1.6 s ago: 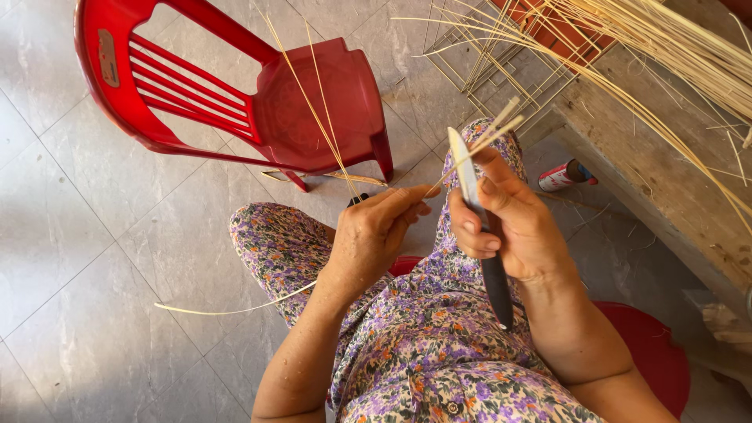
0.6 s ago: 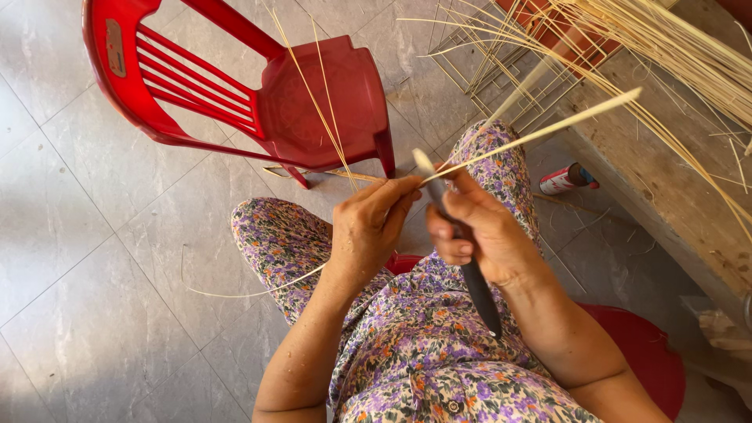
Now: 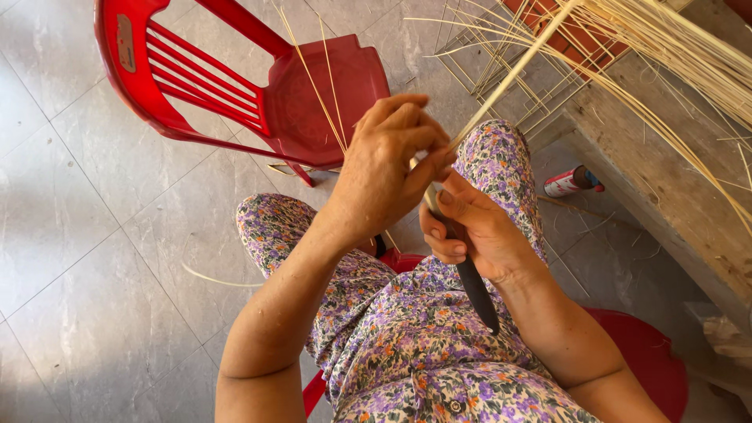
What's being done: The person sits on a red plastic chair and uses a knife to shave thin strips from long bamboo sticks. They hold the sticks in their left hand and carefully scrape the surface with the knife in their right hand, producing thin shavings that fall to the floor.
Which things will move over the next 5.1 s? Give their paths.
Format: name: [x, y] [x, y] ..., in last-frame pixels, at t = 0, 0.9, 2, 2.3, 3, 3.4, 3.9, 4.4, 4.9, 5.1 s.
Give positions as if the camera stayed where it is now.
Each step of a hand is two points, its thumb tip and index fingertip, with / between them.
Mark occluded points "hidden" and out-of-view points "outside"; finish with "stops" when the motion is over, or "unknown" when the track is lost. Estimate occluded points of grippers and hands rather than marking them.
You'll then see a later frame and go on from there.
black-handled knife: [456, 247] [466, 233] [454, 247] [434, 256] [454, 220] [451, 219] [447, 221] [445, 228] [452, 228] [456, 225]
long bamboo strip: [437, 159] [430, 180] [432, 160] [468, 129] [424, 171] [427, 171] [433, 172] [434, 174] [439, 173] [452, 170]
left hand: [455, 154]/[445, 148] [424, 188]/[426, 174] [448, 165]/[436, 143] [485, 134]/[466, 141] [411, 184]/[410, 179] [412, 180]/[415, 173] [417, 183]/[420, 178] [410, 189]/[412, 179] [409, 196]/[412, 180] [406, 191]/[407, 183]
right hand: [442, 191]/[421, 180] [464, 184]/[442, 168] [444, 187]/[423, 184] [409, 201]/[400, 210] [453, 166]/[439, 168] [453, 169]/[435, 174] [452, 170]/[434, 168] [445, 173]/[422, 170] [454, 174]/[431, 168] [453, 177]/[433, 171]

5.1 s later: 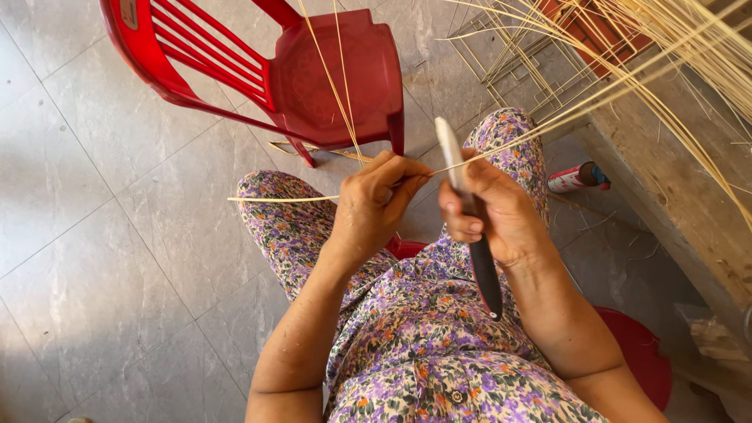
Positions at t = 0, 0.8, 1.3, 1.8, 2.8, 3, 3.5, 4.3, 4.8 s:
black-handled knife: [469, 217] [478, 221] [481, 223] [476, 224] [460, 233] [458, 240] [433, 253] [436, 255] [461, 236]
long bamboo strip: [470, 160] [478, 163] [483, 159] [491, 155] [498, 158] [500, 161] [526, 63] [519, 109] [507, 123]
left hand: [421, 179]/[422, 170] [416, 186]/[419, 177] [437, 183]/[436, 175] [429, 180]/[428, 174] [416, 180]/[414, 161] [439, 186]/[434, 140] [528, 62]/[515, 76] [510, 111]/[499, 114] [443, 156]/[447, 145]
right hand: [470, 167]/[449, 159] [483, 172]/[462, 160] [486, 170]/[475, 173] [481, 169]/[464, 170] [457, 182]/[440, 171] [449, 185]/[433, 175] [406, 198]/[388, 188] [405, 195]/[399, 194] [446, 175]/[426, 158]

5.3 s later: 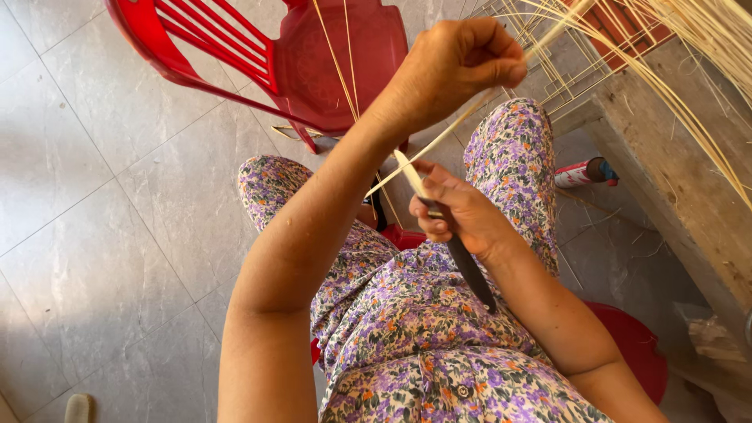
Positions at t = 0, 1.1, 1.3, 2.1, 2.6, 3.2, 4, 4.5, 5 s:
black-handled knife: [448, 231] [462, 231] [456, 242] [476, 191] [466, 193] [556, 181] [568, 187] [576, 183] [668, 195]
long bamboo strip: [529, 53] [517, 97] [500, 78] [417, 118] [459, 146] [571, 127] [576, 143] [585, 140] [683, 162]
thin bamboo strip with curled tip: hidden hidden hidden [424, 108] [446, 136] [172, 159] [345, 90] [342, 85] [342, 92]
left hand: [520, 75]/[512, 65] [455, 147]/[460, 145] [462, 129]/[466, 129] [395, 176]/[396, 171] [402, 216]/[409, 212] [157, 148]/[156, 141] [332, 126]/[339, 117] [376, 159]/[378, 158] [388, 169]/[388, 165]
right hand: [428, 183]/[411, 170] [443, 176]/[431, 159] [426, 188]/[412, 174] [470, 155]/[448, 151] [446, 161]/[431, 164] [553, 143]/[535, 138] [566, 149]/[547, 145] [579, 146]/[560, 140] [673, 163]/[653, 159]

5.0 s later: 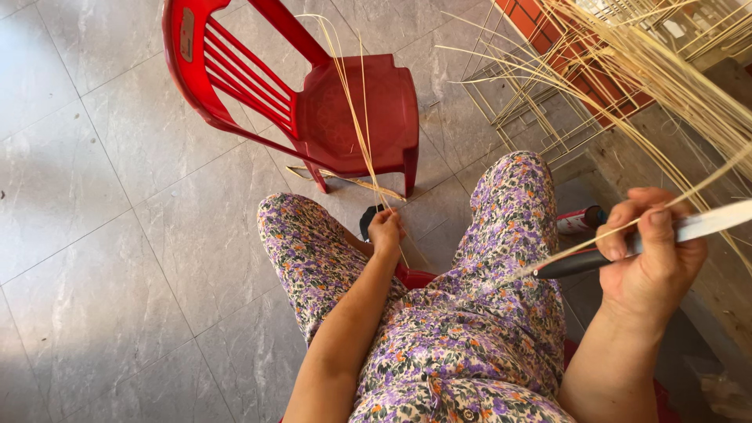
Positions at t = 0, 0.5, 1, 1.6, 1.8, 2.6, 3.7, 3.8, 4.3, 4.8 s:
black-handled knife: [652, 237] [643, 232] [565, 231] [518, 244] [498, 256] [501, 282] [495, 282] [497, 280] [486, 280] [484, 280]
long bamboo strip: [664, 208] [654, 201] [554, 194] [467, 206] [343, 192] [460, 191] [523, 177] [522, 171] stops
left hand: [398, 203]/[398, 199] [404, 232]/[403, 235] [454, 247]/[462, 209] [385, 206]/[402, 192] [301, 218]/[304, 190] [401, 219]/[388, 181] [461, 231]/[459, 214] stops
right hand: [655, 209]/[638, 205] [650, 199]/[654, 192] [584, 190]/[578, 186] [528, 200]/[514, 202] [493, 216]/[473, 218] [491, 246]/[469, 214] [499, 253]/[472, 210] [502, 252]/[476, 207] [482, 251]/[463, 214] [483, 252]/[463, 215]

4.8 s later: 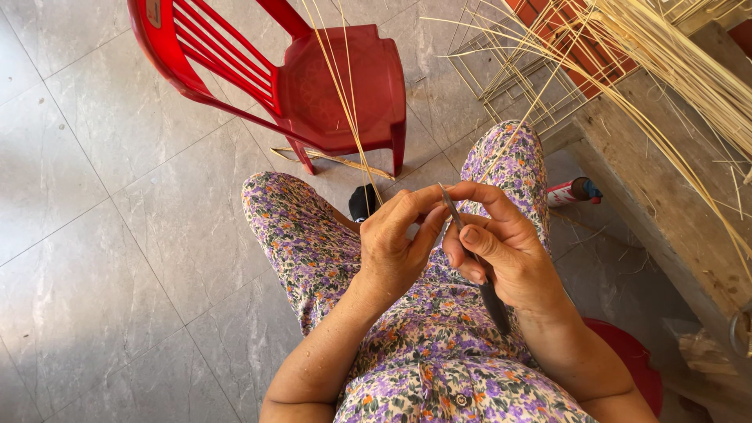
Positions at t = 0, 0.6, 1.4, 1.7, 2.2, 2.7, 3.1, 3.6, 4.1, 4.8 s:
black-handled knife: [474, 258] [471, 259] [468, 261] [462, 257] [466, 251] [484, 240] [518, 216] [505, 217] [506, 245] [577, 171]
long bamboo strip: [505, 147] [504, 140] [510, 144] [513, 140] [477, 135] [501, 120] [534, 145] [509, 144] [444, 128] [475, 177]
left hand: [445, 208]/[443, 188] [440, 201]/[438, 188] [425, 199]/[422, 191] [417, 196]/[411, 196] [409, 196]/[402, 193] [448, 228]/[467, 212] [445, 300]/[466, 289] [412, 227]/[413, 195] [382, 204]/[395, 199] [221, 298]/[229, 295]
right hand: [471, 230]/[451, 194] [465, 226]/[448, 188] [461, 225]/[438, 193] [444, 232]/[429, 197] [440, 222]/[432, 184] [465, 215]/[469, 179] [508, 181]/[506, 154] [486, 186]/[485, 160] [459, 204]/[452, 177] [597, 118]/[585, 124]

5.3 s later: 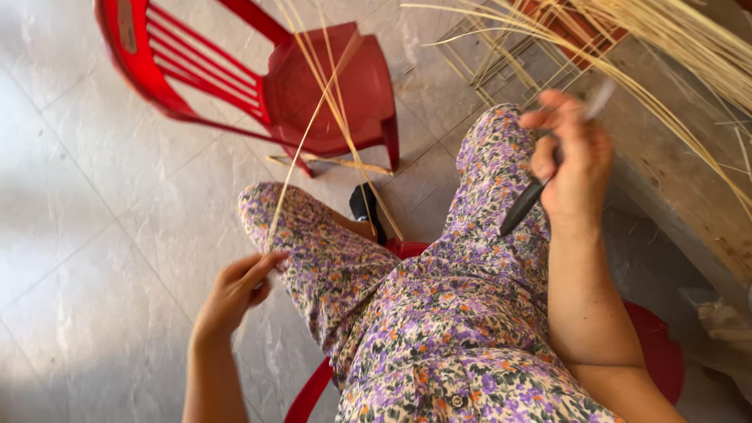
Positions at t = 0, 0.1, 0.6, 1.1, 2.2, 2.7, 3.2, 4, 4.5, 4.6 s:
black-handled knife: [555, 161] [493, 214] [433, 226] [455, 210] [547, 159] [551, 227] [595, 177] [441, 244] [456, 226] [465, 223]
long bamboo strip: [280, 206] [318, 211] [405, 197] [415, 192] [500, 212] [456, 208] [435, 183] [351, 305] [310, 339] [305, 348]
left hand: [266, 263]/[282, 260] [312, 234]/[329, 237] [392, 229]/[396, 235] [376, 233]/[391, 232] [242, 285]/[253, 276] [225, 309]/[230, 310] [189, 342]/[172, 333] [397, 140]/[403, 110] [401, 170]/[401, 136] [403, 173]/[408, 145]
right hand: [568, 112]/[542, 104] [481, 149]/[463, 149] [396, 214]/[395, 213] [416, 195]/[419, 198] [545, 120]/[529, 106] [561, 180]/[556, 177] [627, 125]/[620, 123] [400, 225]/[393, 233] [448, 202]/[428, 203] [460, 191]/[436, 192]

